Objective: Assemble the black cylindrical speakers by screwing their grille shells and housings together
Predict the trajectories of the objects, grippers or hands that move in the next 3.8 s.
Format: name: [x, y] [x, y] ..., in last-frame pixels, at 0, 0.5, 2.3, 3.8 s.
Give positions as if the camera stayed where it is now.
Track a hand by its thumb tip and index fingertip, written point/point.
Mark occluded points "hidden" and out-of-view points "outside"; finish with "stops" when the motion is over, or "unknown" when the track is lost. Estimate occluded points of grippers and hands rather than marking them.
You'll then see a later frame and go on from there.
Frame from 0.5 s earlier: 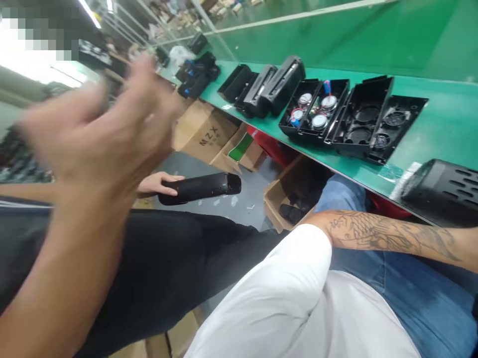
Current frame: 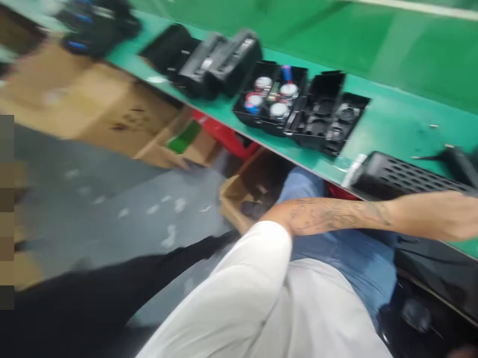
black cylindrical speaker with slotted grille: [407, 182] [422, 186] [417, 188] [417, 188]
left hand: [471, 223]/[461, 213] [429, 219]/[459, 187] [406, 235]/[403, 235] [384, 184]/[415, 221]

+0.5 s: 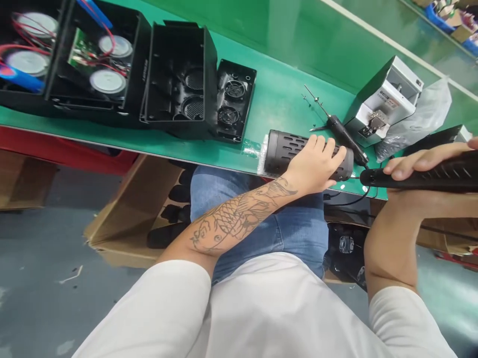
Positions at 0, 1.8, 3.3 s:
black corded electric screwdriver: [432, 174] [401, 157] [409, 135]
left hand: [331, 179]/[342, 147] [317, 200]/[316, 200] [292, 160]/[318, 187]

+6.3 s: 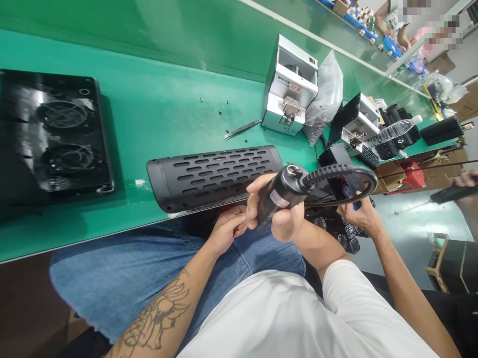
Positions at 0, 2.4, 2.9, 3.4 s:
black cylindrical speaker with slotted grille: [214, 177] [216, 167] stops
left hand: [253, 217]/[247, 220] [180, 184]/[223, 210] [188, 185]/[223, 205] [189, 189]/[223, 205]

